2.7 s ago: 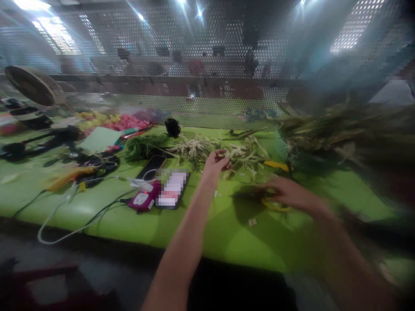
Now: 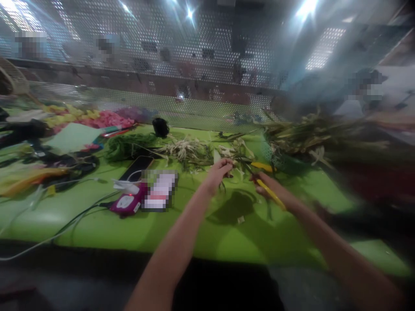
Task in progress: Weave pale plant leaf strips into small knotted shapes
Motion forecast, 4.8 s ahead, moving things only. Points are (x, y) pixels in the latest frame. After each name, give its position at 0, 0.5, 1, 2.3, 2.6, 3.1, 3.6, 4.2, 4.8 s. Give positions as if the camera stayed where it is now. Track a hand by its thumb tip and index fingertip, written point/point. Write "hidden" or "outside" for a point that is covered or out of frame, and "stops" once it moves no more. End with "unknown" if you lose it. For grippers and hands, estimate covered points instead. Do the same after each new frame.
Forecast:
yellow-handled scissors: (263, 186) (260, 186) (260, 186) (257, 199) stops
small woven leaf knot: (231, 166) (233, 167) (232, 166) (237, 168) (239, 170) stops
left hand: (235, 165)/(232, 166) (236, 168)/(235, 169) (236, 167)/(234, 168) (239, 169)/(235, 167) (240, 172)/(236, 169) (239, 173)/(237, 170) (241, 174)/(238, 172) (241, 176)/(238, 174) (238, 179)/(237, 178)
right hand: (254, 188)/(251, 181) (249, 189)/(247, 182) (247, 186)/(248, 185) (241, 168)/(242, 170) (242, 169)/(243, 172) (239, 169)/(241, 172) (243, 167)/(244, 166) (241, 171)/(241, 168) (244, 166)/(247, 166)

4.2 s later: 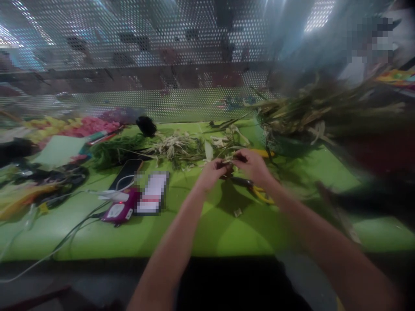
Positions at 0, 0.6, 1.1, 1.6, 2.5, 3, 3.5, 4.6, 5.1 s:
right hand: (232, 161)/(232, 159) (235, 156)/(239, 156) (236, 154)/(241, 154) stops

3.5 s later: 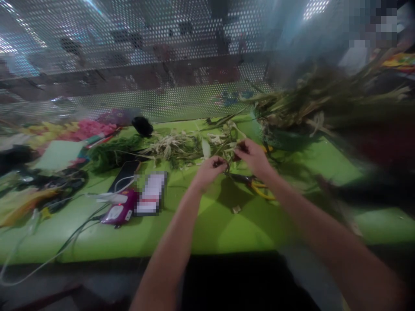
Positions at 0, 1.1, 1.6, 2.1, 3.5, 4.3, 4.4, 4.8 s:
left hand: (228, 166)/(226, 166) (228, 168)/(227, 166) (232, 165)/(229, 166) (229, 166)/(228, 168) (222, 162)/(223, 156) (226, 159)/(226, 156) (226, 159)/(225, 157) (223, 160)/(222, 161)
right hand: (233, 150)/(238, 150) (234, 150)/(239, 150) (233, 150)/(239, 150) (232, 152)/(237, 151) (224, 160)/(228, 155) (228, 162)/(232, 161) stops

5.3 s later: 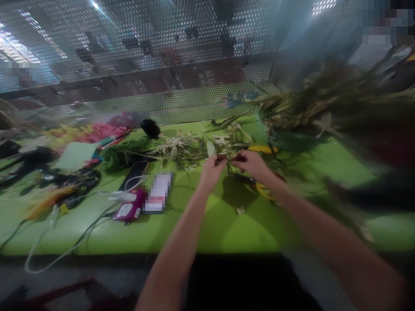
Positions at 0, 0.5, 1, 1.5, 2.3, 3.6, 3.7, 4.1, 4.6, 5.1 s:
left hand: (227, 161)/(226, 159) (230, 162)/(228, 161) (226, 166)/(227, 163) (230, 169)/(231, 165) (231, 177)/(234, 175) (225, 158)/(222, 156) (223, 156)/(222, 155) (226, 158)/(224, 158) (217, 152)/(221, 154) (226, 157)/(223, 159)
right hand: (231, 163)/(234, 163) (231, 165)/(235, 166) (232, 168)/(237, 167) (235, 159)/(237, 158) (234, 155)/(237, 157) (229, 166)/(234, 166) (230, 166)/(233, 165) stops

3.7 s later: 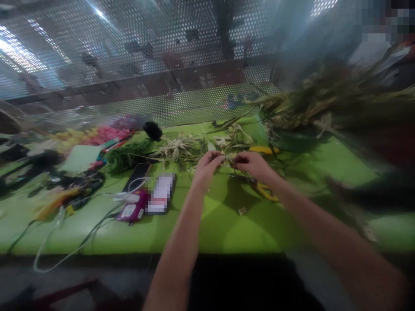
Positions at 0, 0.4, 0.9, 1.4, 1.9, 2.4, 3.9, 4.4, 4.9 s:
small woven leaf knot: (229, 160) (229, 160) (227, 158) (227, 158) (225, 161) (224, 167) (230, 171) (236, 166) (242, 165)
left hand: (224, 157)/(222, 156) (227, 158)/(225, 159) (218, 153)/(222, 155) (227, 157)/(224, 160) (222, 155)/(219, 157) (205, 149)/(203, 151) (184, 149)/(182, 136) (195, 145)/(193, 130) (216, 166)/(215, 162)
right hand: (230, 166)/(234, 166) (230, 165)/(232, 166) (230, 163)/(234, 164) (230, 163)/(233, 163) (227, 165)/(231, 169) (228, 175)/(233, 178) (235, 170)/(235, 174) (241, 171)/(239, 169) (261, 182)/(253, 177)

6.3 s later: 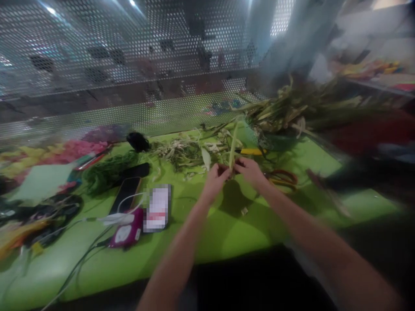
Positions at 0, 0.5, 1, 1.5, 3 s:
small woven leaf knot: (231, 170) (229, 171) (231, 171) (226, 174) (214, 167)
long pale leaf strip: (233, 145) (236, 148) (234, 146) (211, 156) (183, 171)
left hand: (232, 171)/(227, 171) (226, 168)/(226, 173) (227, 172)/(228, 175) (225, 172)/(223, 168) (211, 163)/(206, 172)
right hand: (230, 165)/(233, 169) (231, 166)/(231, 167) (233, 167)/(234, 168) (227, 172)/(229, 169) (280, 183)/(271, 170)

